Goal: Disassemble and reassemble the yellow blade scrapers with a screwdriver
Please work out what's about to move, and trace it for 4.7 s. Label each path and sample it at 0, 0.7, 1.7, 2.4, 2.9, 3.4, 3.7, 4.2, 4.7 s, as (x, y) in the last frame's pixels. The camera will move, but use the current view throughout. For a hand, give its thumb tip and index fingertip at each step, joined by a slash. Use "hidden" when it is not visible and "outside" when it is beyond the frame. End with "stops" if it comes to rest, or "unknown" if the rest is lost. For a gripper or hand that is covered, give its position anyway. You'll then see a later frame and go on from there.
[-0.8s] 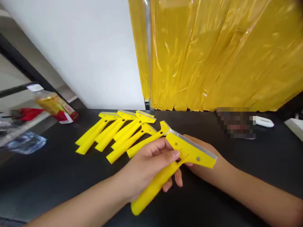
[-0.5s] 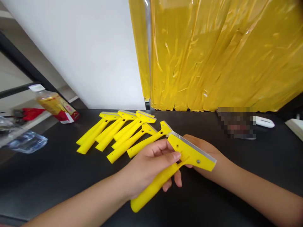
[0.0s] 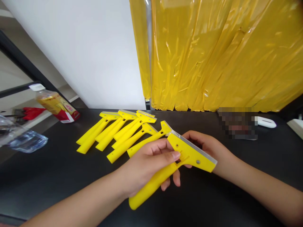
yellow blade scraper: (172, 167) (171, 167) (174, 163) (157, 144) (156, 144) (157, 144) (156, 143) (158, 157) (163, 163)
small red-handled screwdriver: hidden (202, 138) (196, 142) (202, 123) (202, 132) (198, 135) (197, 135) (212, 129) (207, 142)
tiny metal screw: hidden hidden hidden (180, 151) (180, 151) (180, 151) (179, 151) (182, 144) (170, 142)
left hand: (181, 152)/(182, 156) (186, 157)/(181, 165) (184, 155)/(182, 152) (165, 128)/(161, 133) (163, 127)/(160, 132) (164, 128)/(160, 133) (164, 127)/(160, 132) (172, 141)/(166, 140) (178, 150)/(173, 148)
right hand: (181, 147)/(182, 147) (189, 142)/(185, 142) (187, 145)/(180, 143) (195, 132)/(194, 126) (201, 122)/(203, 128) (194, 128)/(198, 133) (193, 128)/(197, 134) (214, 121)/(214, 127) (207, 143)/(206, 138)

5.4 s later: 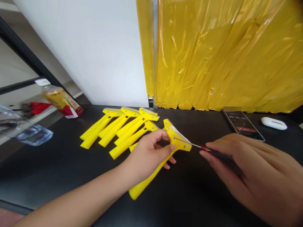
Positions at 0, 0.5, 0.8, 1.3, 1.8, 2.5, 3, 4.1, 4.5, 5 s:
yellow blade scraper: (162, 161) (160, 159) (160, 159) (159, 158) (158, 157) (158, 157) (159, 156) (163, 153) (160, 157) (163, 154)
small red-handled screwdriver: (205, 149) (201, 148) (201, 143) (199, 147) (198, 145) (198, 147) (192, 144) (192, 146) (200, 127) (196, 126)
left hand: (179, 146)/(174, 144) (177, 143)/(170, 143) (176, 143)/(169, 143) (175, 142)/(170, 142) (174, 142)/(170, 142) (174, 142)/(171, 141) (172, 142)/(171, 138) (176, 146)/(174, 138) (179, 140)/(171, 142) (181, 146)/(170, 157)
right hand: (207, 155)/(207, 154) (202, 156)/(204, 150) (204, 149)/(204, 144) (203, 152)/(208, 157) (203, 151)/(206, 153) (197, 152)/(203, 154) (194, 151)/(199, 161) (192, 147)/(195, 161) (200, 130)/(195, 133) (195, 128)/(191, 130)

